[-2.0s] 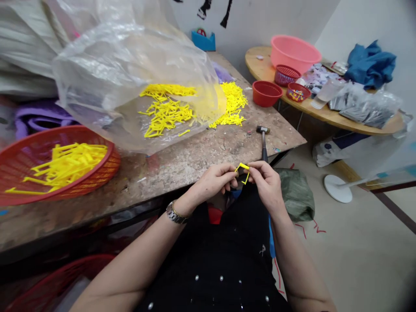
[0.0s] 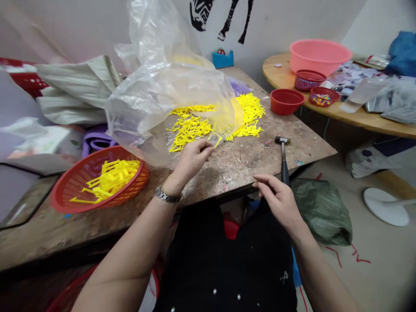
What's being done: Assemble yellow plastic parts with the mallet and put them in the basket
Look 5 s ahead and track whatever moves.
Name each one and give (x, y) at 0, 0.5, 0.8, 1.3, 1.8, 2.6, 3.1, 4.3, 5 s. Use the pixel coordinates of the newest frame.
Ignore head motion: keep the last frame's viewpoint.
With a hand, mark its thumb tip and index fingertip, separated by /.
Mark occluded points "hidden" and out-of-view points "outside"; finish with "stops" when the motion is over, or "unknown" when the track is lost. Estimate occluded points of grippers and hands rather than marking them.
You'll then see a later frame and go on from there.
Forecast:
yellow plastic part with short peg: (218, 143) (251, 171) (254, 170) (264, 143) hidden hidden hidden (247, 165) (247, 166)
left hand: (213, 150)/(212, 153) (242, 178)/(245, 182) (246, 177)/(248, 179) (227, 157)/(228, 160) (224, 156)/(226, 160) (225, 160)/(228, 163) (220, 157)/(223, 159) (204, 132)/(205, 133) (203, 134)/(205, 135)
right hand: (259, 184)/(252, 179) (247, 172)/(248, 175) (252, 168)/(251, 175) (265, 149)/(263, 151) (256, 132)/(253, 134) (256, 142)/(254, 144) (263, 139)/(260, 141) (249, 169)/(244, 170) (249, 171)/(244, 170)

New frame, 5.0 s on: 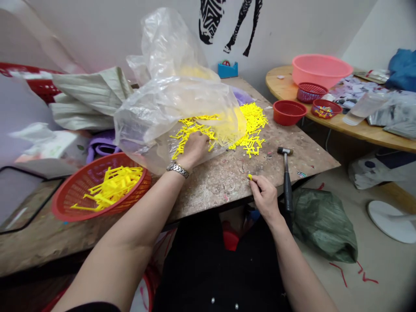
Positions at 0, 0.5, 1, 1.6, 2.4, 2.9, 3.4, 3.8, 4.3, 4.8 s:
yellow plastic part with short peg: (250, 177) (251, 178) (250, 179) (255, 178) (254, 188) (254, 192) (253, 192) (253, 194) stops
yellow plastic part with long sleeve: hidden hidden (214, 150) (229, 151) (245, 188) (245, 197) (245, 195) (247, 196) stops
left hand: (207, 143)/(209, 144) (210, 148)/(211, 149) (211, 149)/(213, 151) (222, 150)/(223, 153) (238, 191)/(241, 184) (245, 198)/(246, 201) (245, 197)/(246, 202) (246, 199)/(246, 204) stops
right hand: (252, 182)/(246, 181) (252, 182)/(246, 182) (252, 183)/(246, 182) (252, 183)/(251, 183) (249, 193)/(248, 198) (251, 198)/(246, 197) (255, 199)/(248, 191) (256, 201)/(249, 193) (257, 202)/(249, 192) (256, 205)/(247, 195)

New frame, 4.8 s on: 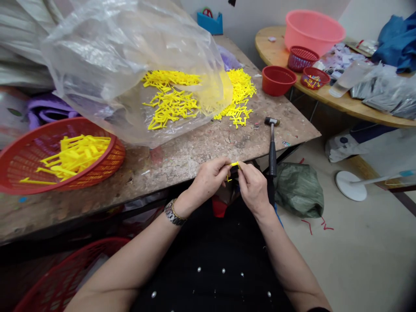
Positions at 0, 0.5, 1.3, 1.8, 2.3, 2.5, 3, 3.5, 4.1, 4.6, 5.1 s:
small mallet with black handle: (272, 146) (272, 146) (272, 146) (271, 145) (272, 146) (272, 146) (288, 141) (253, 157) (263, 150) (248, 156) (252, 153)
yellow plastic part with short peg: (237, 164) (239, 163) (240, 161) (225, 146) (229, 144) stops
yellow plastic part with long sleeve: (233, 165) (235, 164) (233, 158) (224, 140) (228, 149) stops
left hand: (230, 167)/(231, 173) (232, 166)/(234, 172) (230, 163)/(231, 169) (219, 144)/(219, 148) (222, 145)/(222, 149) (223, 145)/(222, 150) (221, 148)/(221, 153) stops
right hand: (241, 171)/(232, 163) (243, 171)/(235, 163) (241, 167)/(239, 158) (275, 156)/(271, 151) (272, 154)/(270, 160) (269, 155)/(269, 158) (279, 166)/(279, 160) (262, 180)/(259, 163) (267, 181)/(268, 158) (262, 181)/(260, 160) (263, 181)/(261, 159)

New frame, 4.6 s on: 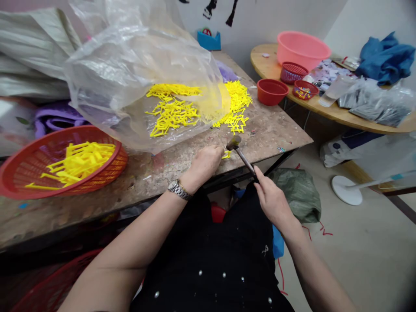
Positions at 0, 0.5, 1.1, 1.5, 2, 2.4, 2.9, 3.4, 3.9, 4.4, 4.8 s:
small mallet with black handle: (246, 161) (249, 159) (259, 154) (263, 156) (264, 148) (259, 149) (258, 151) (272, 149) (272, 145) (261, 141) (260, 142)
yellow plastic part with short peg: (228, 153) (229, 152) (225, 148) (229, 149) (243, 174) (242, 179) (240, 178) (226, 166) (222, 165) (228, 167) (231, 170)
yellow plastic part with long sleeve: (227, 157) (228, 156) (225, 156) (233, 157) (241, 166) (246, 176) (245, 178) (233, 168) (225, 159) (225, 158) (227, 161)
left hand: (219, 155)/(220, 158) (219, 156)/(220, 159) (218, 152)/(218, 156) (225, 154)/(224, 162) (240, 172)/(237, 179) (248, 181)/(245, 190) (248, 183)/(245, 190) (236, 173)/(234, 177) (227, 168)/(224, 174) (223, 164)/(222, 174) (220, 165)/(222, 171)
right hand: (259, 184)/(257, 165) (260, 184)/(258, 164) (265, 181)/(264, 165) (257, 178)/(258, 173) (251, 174)/(254, 169) (248, 176)/(251, 169) (247, 176)/(250, 170) (264, 165)/(267, 155) (268, 147)/(272, 138) (259, 141)/(260, 137) (252, 163)/(248, 158)

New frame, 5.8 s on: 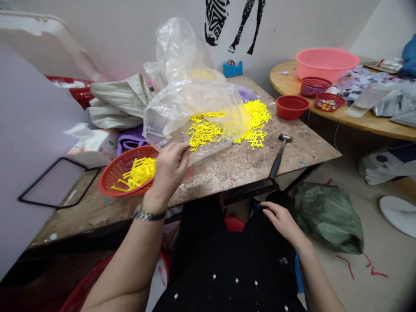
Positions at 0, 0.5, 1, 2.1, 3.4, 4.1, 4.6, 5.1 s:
yellow plastic part with long sleeve: hidden hidden hidden (243, 158) (233, 151) (238, 154) (243, 160) (245, 163)
yellow plastic part with short peg: hidden hidden hidden hidden hidden (255, 151) (250, 157) (250, 160)
left hand: (187, 151)/(190, 149) (212, 142)/(214, 143) (212, 140)/(214, 142) (245, 158)/(246, 161) (235, 149)/(235, 156) (240, 152)/(239, 160) (246, 160)/(245, 166) (247, 162)/(245, 170)
right hand: (265, 210)/(259, 206) (260, 211)/(253, 208) (259, 205)/(250, 203) (251, 161)/(252, 165) (255, 140)/(255, 141) (253, 149)/(255, 150) (251, 160)/(248, 161) (252, 162)/(247, 163)

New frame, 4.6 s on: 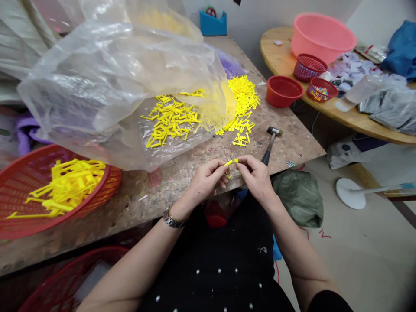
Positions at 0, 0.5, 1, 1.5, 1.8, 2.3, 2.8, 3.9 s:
yellow plastic part with long sleeve: (228, 166) (230, 169) (231, 173) (232, 174) (233, 176) (233, 177) (235, 180) (226, 166)
yellow plastic part with short peg: (236, 161) (236, 165) (238, 168) (238, 170) (239, 172) (239, 175) (239, 178) (231, 172)
left hand: (231, 167)/(229, 172) (233, 170)/(230, 177) (236, 172)/(234, 178) (233, 173)/(234, 179) (233, 175)/(233, 182) (233, 177)/(234, 185) (234, 181)/(234, 190) (223, 173)/(224, 175)
right hand: (238, 164)/(234, 165) (239, 169)/(233, 169) (241, 171)/(235, 171) (242, 173)/(235, 173) (242, 175)/(236, 176) (242, 179)/(235, 181) (243, 182)/(236, 185) (267, 173)/(267, 168)

